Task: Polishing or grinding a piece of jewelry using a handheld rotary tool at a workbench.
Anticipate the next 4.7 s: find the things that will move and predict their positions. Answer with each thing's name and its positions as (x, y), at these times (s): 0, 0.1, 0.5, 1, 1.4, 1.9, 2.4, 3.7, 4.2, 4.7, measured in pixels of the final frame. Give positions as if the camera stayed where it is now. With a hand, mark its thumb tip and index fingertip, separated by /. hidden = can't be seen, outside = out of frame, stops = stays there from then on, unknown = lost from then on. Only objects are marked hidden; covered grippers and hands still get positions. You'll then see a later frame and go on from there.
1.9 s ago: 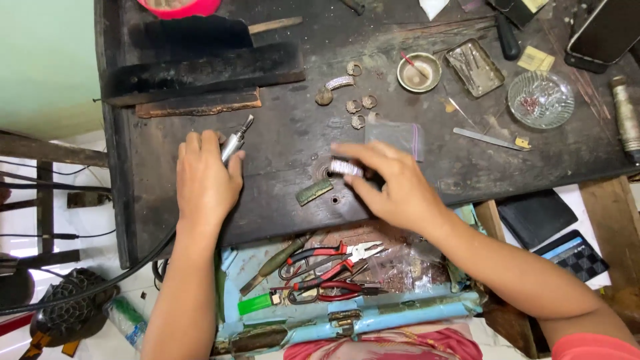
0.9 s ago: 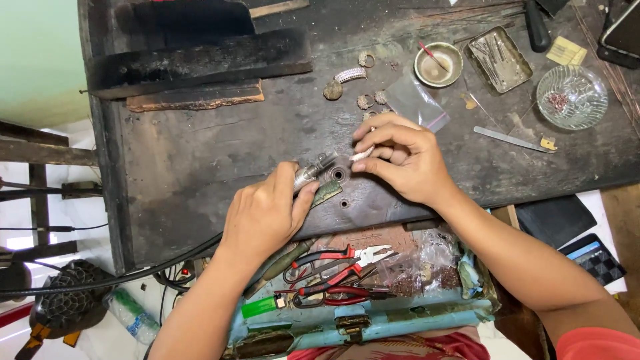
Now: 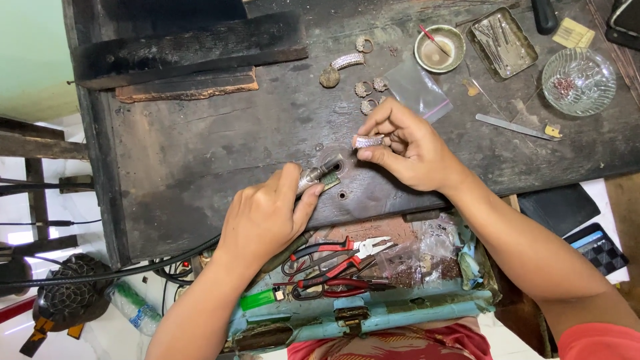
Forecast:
silver rotary tool handpiece with flexible shaft: (304, 181) (304, 181) (307, 186) (309, 186) (311, 187) (310, 185) (312, 187) (309, 183) (307, 182) (269, 159)
curved stone-studded jewelry piece: (368, 141) (365, 145) (361, 149) (358, 150) (357, 152) (357, 153) (358, 153) (359, 154) (358, 156) (364, 155)
left hand: (318, 191)/(296, 181) (318, 192)/(296, 183) (323, 195)/(301, 187) (326, 195)/(304, 187) (328, 196)/(305, 187) (326, 194)/(305, 185) (329, 194)/(307, 185) (326, 193)/(304, 182) (324, 189)/(302, 182) (282, 164)/(266, 154)
right hand: (363, 152)/(363, 128) (364, 155)/(362, 132) (355, 162)/(351, 138) (351, 157)/(346, 143) (347, 159)/(344, 146) (350, 158)/(346, 145) (352, 159)/(348, 145) (356, 157)/(352, 151) (352, 164)/(349, 155) (355, 168)/(364, 150)

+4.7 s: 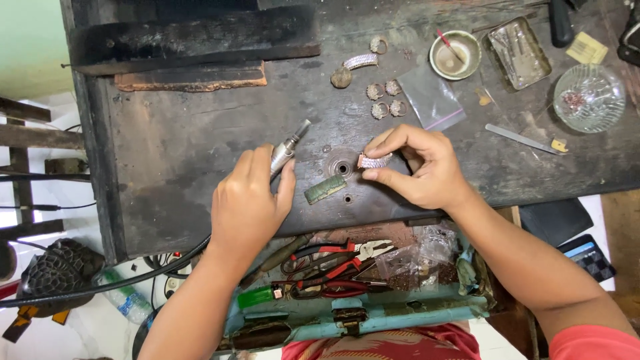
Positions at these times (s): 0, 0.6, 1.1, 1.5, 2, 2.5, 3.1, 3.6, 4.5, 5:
silver rotary tool handpiece with flexible shaft: (277, 160) (284, 159) (288, 165) (292, 167) (296, 166) (309, 172) (291, 180) stops
curved stone-studded jewelry piece: (374, 161) (391, 163) (394, 145) (397, 159) (401, 160) (387, 165) (361, 198) (360, 209) (314, 176) (308, 174)
small clear zip bag: (431, 98) (431, 98) (431, 98) (431, 98) (431, 98) (431, 98) (431, 98) (431, 98) (429, 96) (403, 124)
left hand: (290, 165)/(273, 154) (289, 165)/(278, 149) (291, 170)/(278, 143) (292, 171)/(280, 145) (292, 171)/(281, 145) (328, 185)/(312, 153) (355, 207)/(352, 181) (354, 218)/(348, 191) (311, 184)/(288, 156) (299, 182)/(271, 147)
right hand: (365, 174)/(375, 156) (374, 184)/(401, 170) (379, 156)/(394, 130) (370, 157)/(370, 142) (374, 161)/(378, 143) (365, 173)/(373, 145) (352, 213)/(371, 168) (355, 211)/(367, 182) (428, 111)/(428, 105) (397, 156)/(428, 104)

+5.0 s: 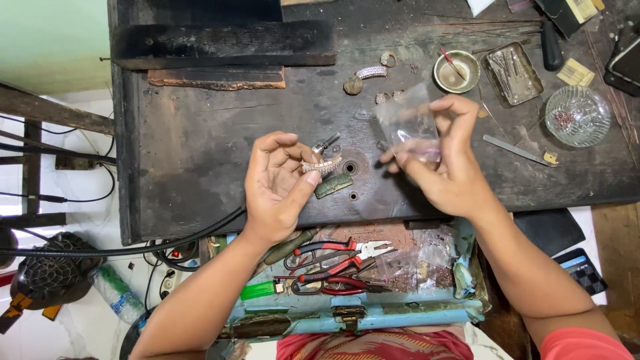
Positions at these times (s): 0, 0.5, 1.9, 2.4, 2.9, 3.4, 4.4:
curved stone-studded jewelry piece: (321, 165) (327, 175) (353, 196) (360, 199) (379, 217) (376, 218) (371, 220)
small clear zip bag: (409, 125) (390, 145) (381, 197) (383, 199) (386, 212) (398, 219) (370, 212)
left hand: (313, 171)/(289, 138) (316, 180)/(300, 145) (343, 201)/(334, 162) (362, 207)/(356, 183) (377, 237)/(388, 208) (389, 248)/(382, 180) (376, 238)/(394, 211)
right hand: (402, 155)/(432, 108) (380, 179)/(368, 160) (352, 206)/(364, 185) (352, 220)/(352, 154) (356, 231)/(359, 155) (364, 226)/(385, 162) (375, 207)/(389, 164)

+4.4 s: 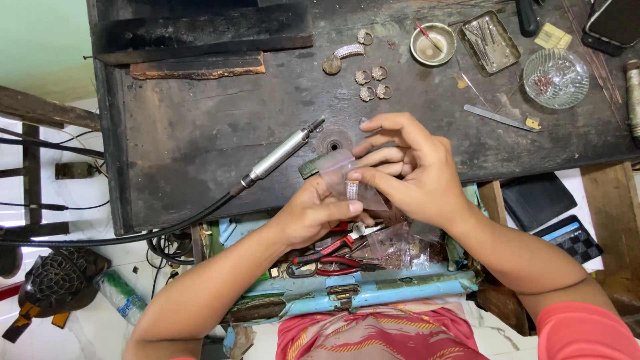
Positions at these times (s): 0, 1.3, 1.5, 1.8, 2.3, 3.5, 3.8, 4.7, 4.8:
silver rotary tool handpiece with flexible shaft: (279, 155) (279, 155) (279, 155) (288, 148) (288, 148) (315, 143) (299, 134) (304, 155) (304, 156)
curved stone-studded jewelry piece: (352, 189) (375, 169) (386, 182) (401, 199) (423, 224) stops
small clear zip bag: (350, 181) (364, 162) (402, 211) (416, 229) (416, 220) stops
left hand: (360, 209)/(377, 183) (328, 168)/(330, 150) (305, 147)/(302, 127) (297, 152)/(286, 130) (294, 157)/(281, 140) (313, 148)/(317, 127) (312, 138)/(319, 120) (271, 263)/(271, 263) (260, 273)/(260, 270)
right hand: (353, 174)/(363, 129) (391, 170)/(394, 139) (423, 207)/(411, 188) (428, 217)/(415, 209) (395, 158)/(393, 140) (347, 127)/(341, 117) (347, 136)/(344, 122) (361, 150)/(356, 136) (361, 152)/(354, 142)

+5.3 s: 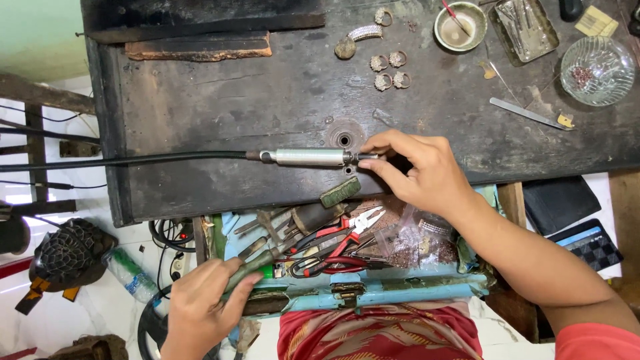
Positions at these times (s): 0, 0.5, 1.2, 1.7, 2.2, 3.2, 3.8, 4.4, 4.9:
jeweler's saw with olive handle: (290, 238) (308, 251) (236, 213) (353, 191) (267, 173) (348, 166) (352, 170) (356, 181) (350, 183)
left hand: (257, 277)/(244, 269) (248, 302)/(238, 291) (255, 290)/(278, 265) (359, 248)/(353, 223) (325, 227)/(326, 210) (366, 225)/(357, 209) (367, 228)/(361, 215) (371, 239)/(367, 234) (377, 241)/(369, 236)
right hand: (364, 164)/(366, 151) (363, 165)/(364, 152) (363, 165)/(364, 153) (366, 159)/(368, 152) (368, 161)/(368, 158) (371, 165)/(373, 166) (368, 168)/(374, 165) (373, 154)/(372, 154) (368, 153)/(370, 152)

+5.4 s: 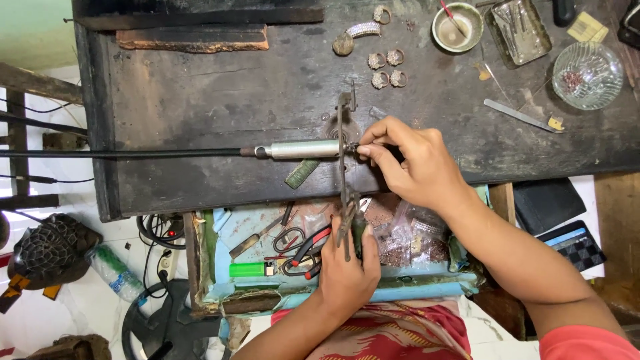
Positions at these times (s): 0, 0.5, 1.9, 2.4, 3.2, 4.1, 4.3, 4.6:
silver rotary tool handpiece with flexible shaft: (304, 150) (305, 149) (308, 145) (307, 151) (320, 156) (326, 172) (324, 170) (312, 162)
jeweler's saw with olive handle: (343, 177) (345, 181) (313, 208) (347, 221) stops
left hand: (370, 235)/(365, 233) (370, 239)/(367, 242) (344, 285)/(358, 283) (309, 243)/(306, 233) (342, 167)/(354, 147) (344, 184)/(349, 173) (344, 184)/(350, 171) (325, 231)/(308, 212)
right hand: (365, 149)/(368, 145) (365, 150)/(369, 143) (368, 142)/(373, 138) (366, 153)/(370, 152) (362, 155)/(363, 144) (363, 166)/(351, 136) (363, 175)/(352, 135) (367, 168)/(367, 127)

